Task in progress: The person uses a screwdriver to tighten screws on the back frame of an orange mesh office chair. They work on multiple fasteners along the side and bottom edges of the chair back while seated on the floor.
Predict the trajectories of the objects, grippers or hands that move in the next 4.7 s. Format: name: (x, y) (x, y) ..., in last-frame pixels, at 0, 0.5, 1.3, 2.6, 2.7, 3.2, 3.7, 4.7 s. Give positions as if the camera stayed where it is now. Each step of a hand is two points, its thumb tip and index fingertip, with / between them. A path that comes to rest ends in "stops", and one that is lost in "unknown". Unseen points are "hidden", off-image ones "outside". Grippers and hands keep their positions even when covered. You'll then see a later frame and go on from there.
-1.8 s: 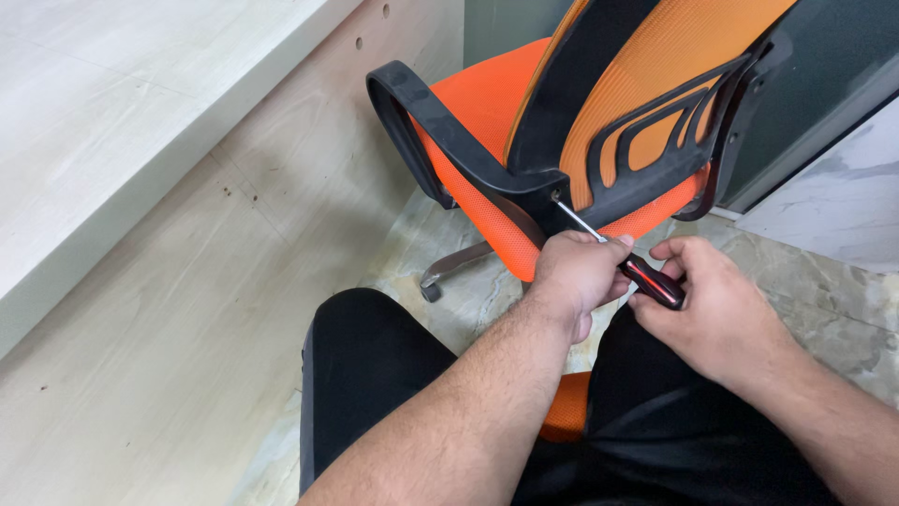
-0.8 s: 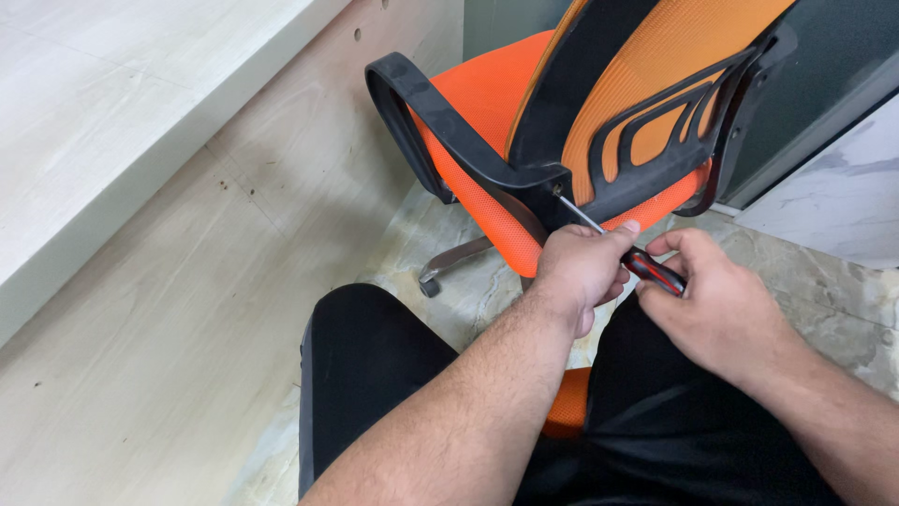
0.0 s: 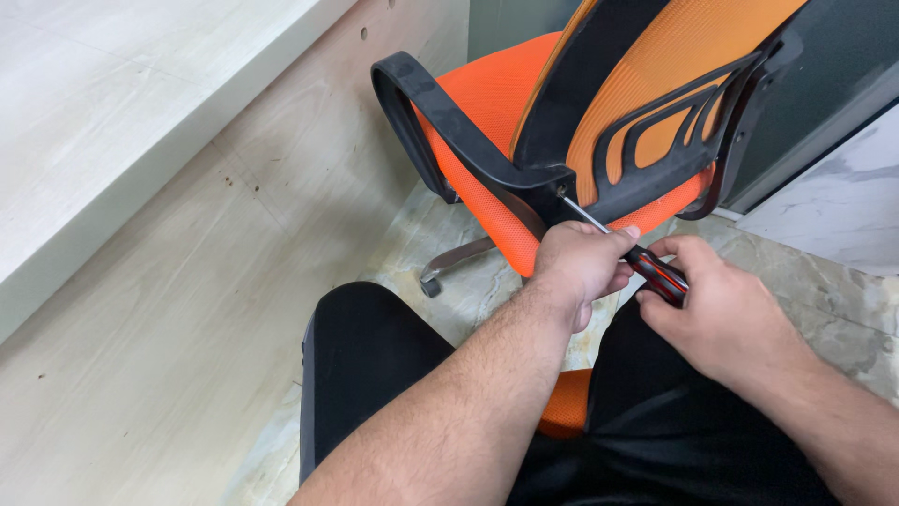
screwdriver with red and black handle: (636, 257) (634, 259) (630, 260) (632, 261) (630, 266) (634, 255) (641, 251) (654, 245)
left hand: (634, 231)/(623, 245) (627, 233)/(619, 249) (628, 233)/(619, 245) (632, 235)/(619, 252) (633, 238)/(613, 260) (631, 229)/(622, 248) (639, 226)/(623, 240) (650, 227)/(646, 246)
right hand: (644, 290)/(664, 244) (647, 281)/(659, 261) (640, 291)/(642, 269) (644, 293)/(636, 278) (639, 304)/(657, 255) (658, 297)/(674, 255) (664, 290)/(680, 271) (671, 267)/(662, 260)

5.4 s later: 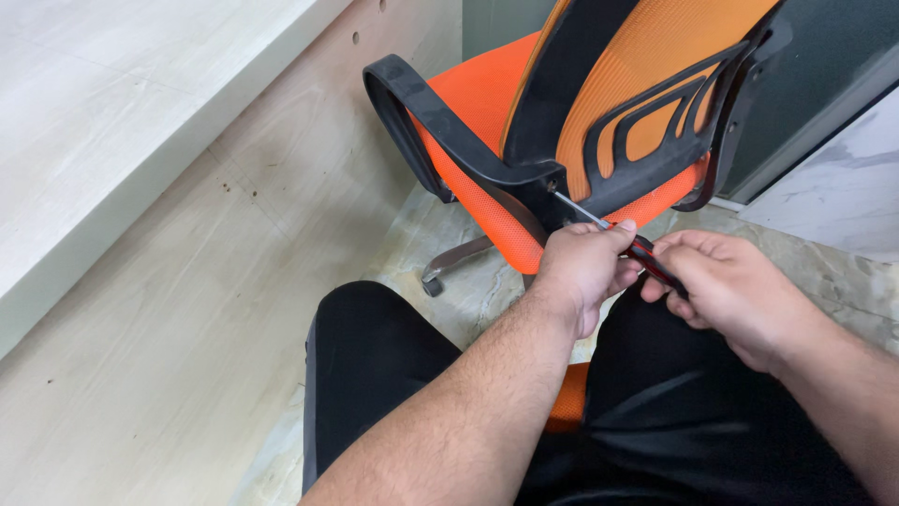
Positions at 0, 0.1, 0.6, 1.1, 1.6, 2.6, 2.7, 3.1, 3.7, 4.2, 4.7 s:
right hand: (660, 254)/(643, 266) (651, 267)/(647, 256) (664, 258)/(645, 270) (643, 258)/(632, 244) (647, 286)/(652, 245) (658, 269)/(657, 257) (664, 258)/(650, 267) (657, 261)/(653, 260) (661, 272)/(675, 255) (647, 289)/(659, 250) (656, 288)/(672, 247)

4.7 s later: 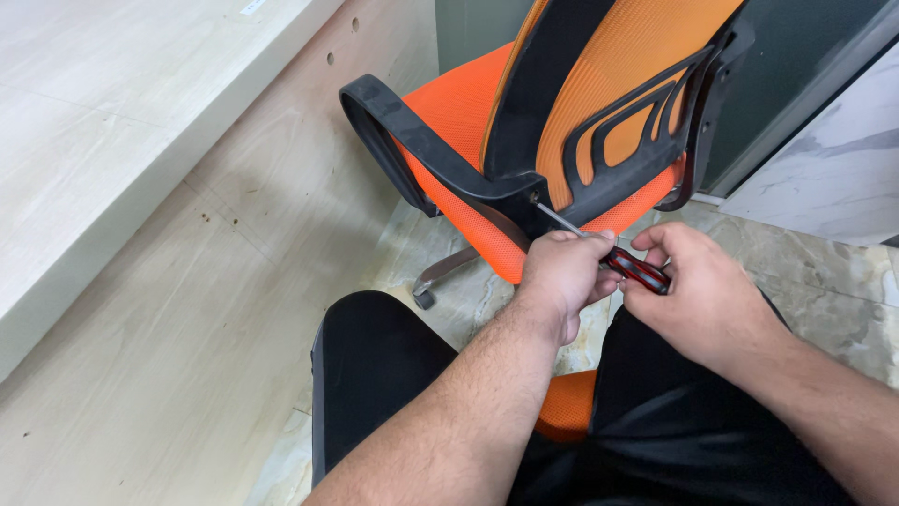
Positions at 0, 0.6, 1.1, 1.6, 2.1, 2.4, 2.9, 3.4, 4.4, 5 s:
left hand: (606, 232)/(603, 245) (605, 230)/(609, 240) (603, 231)/(614, 244) (603, 228)/(606, 244) (603, 228)/(602, 243) (595, 227)/(598, 242) (596, 239)/(596, 247) (606, 225)/(601, 244) (628, 233)/(613, 244) (626, 233)/(613, 245)
right hand: (635, 288)/(649, 246) (640, 249)/(629, 256) (633, 255)/(620, 264) (636, 256)/(618, 265) (640, 257)/(624, 267) (633, 268)/(622, 264) (632, 270)/(614, 274) (640, 253)/(627, 261) (640, 291)/(654, 254) (655, 268)/(649, 270)

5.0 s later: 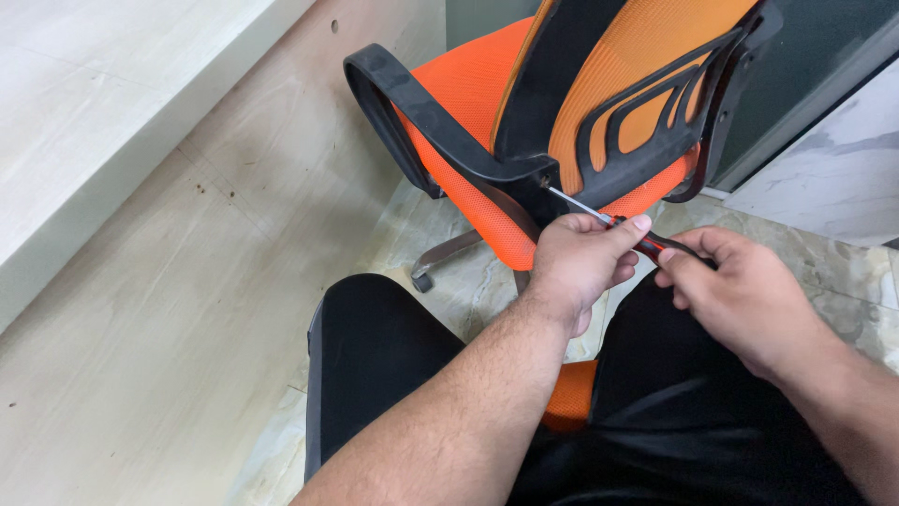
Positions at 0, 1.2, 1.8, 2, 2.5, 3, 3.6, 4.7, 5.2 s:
screwdriver with red and black handle: (645, 242) (634, 243) (625, 244) (623, 247) (627, 239) (631, 236) (618, 243) (610, 235) (608, 238)
left hand: (642, 223)/(627, 235) (633, 215)/(614, 237) (620, 212)/(626, 232) (623, 217)/(608, 241) (617, 213)/(608, 237) (619, 211)/(609, 231) (610, 213)/(607, 235) (592, 220)/(598, 220) (586, 219)/(576, 217)
right hand: (669, 260)/(661, 262) (658, 274)/(666, 250) (651, 244)/(627, 259) (643, 287)/(656, 252) (653, 272)/(659, 253) (659, 243)/(647, 256) (651, 252)/(631, 265) (629, 249)/(616, 262) (632, 245)/(618, 260)

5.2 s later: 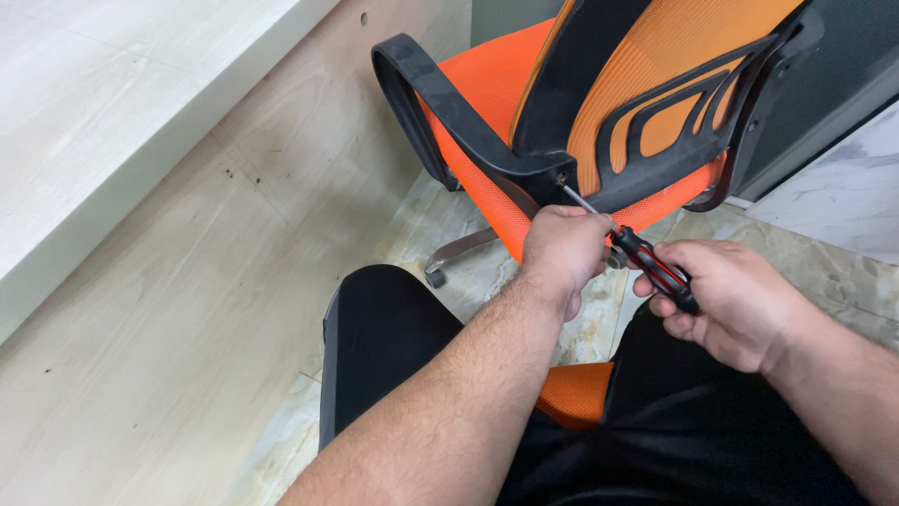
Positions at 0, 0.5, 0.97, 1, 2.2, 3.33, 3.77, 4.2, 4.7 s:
screwdriver with red and black handle: (629, 243) (633, 243) (647, 241) (649, 240) (651, 240) (652, 251) stops
left hand: (608, 222)/(597, 220) (570, 175)/(508, 197) (575, 183)/(526, 197) (576, 183)/(528, 197) (635, 214)/(639, 236) (650, 235)/(641, 238) (650, 235)/(640, 241) (648, 233)/(643, 245) (646, 236)/(636, 241)
right hand: (653, 251)/(638, 265) (644, 271)/(643, 254) (677, 254)/(668, 256) (675, 257)/(670, 258) (663, 262)/(674, 261) (667, 268)/(661, 272) (661, 264)/(658, 271) (674, 264)/(654, 279) (652, 269)/(654, 273)

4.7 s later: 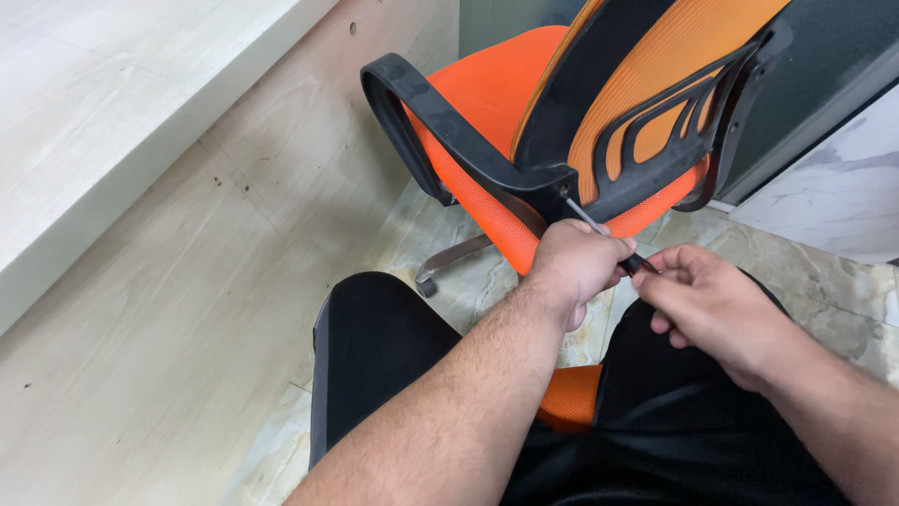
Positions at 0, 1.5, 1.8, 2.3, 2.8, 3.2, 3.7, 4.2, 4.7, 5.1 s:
left hand: (631, 243)/(620, 248) (629, 235)/(616, 249) (633, 239)/(614, 253) (634, 235)/(616, 250) (642, 234)/(625, 253) (633, 235)/(618, 253) (631, 230)/(625, 243) (608, 213)/(606, 229) (601, 212)/(601, 229) (600, 217)/(605, 222)
right hand: (637, 276)/(639, 280) (649, 271)/(645, 272) (642, 290)/(645, 279) (646, 289)/(653, 272) (651, 270)/(647, 265) (644, 279)/(638, 279) (661, 259)/(646, 265) (633, 281)/(650, 287) (628, 267)/(646, 281) (638, 255)/(620, 283)

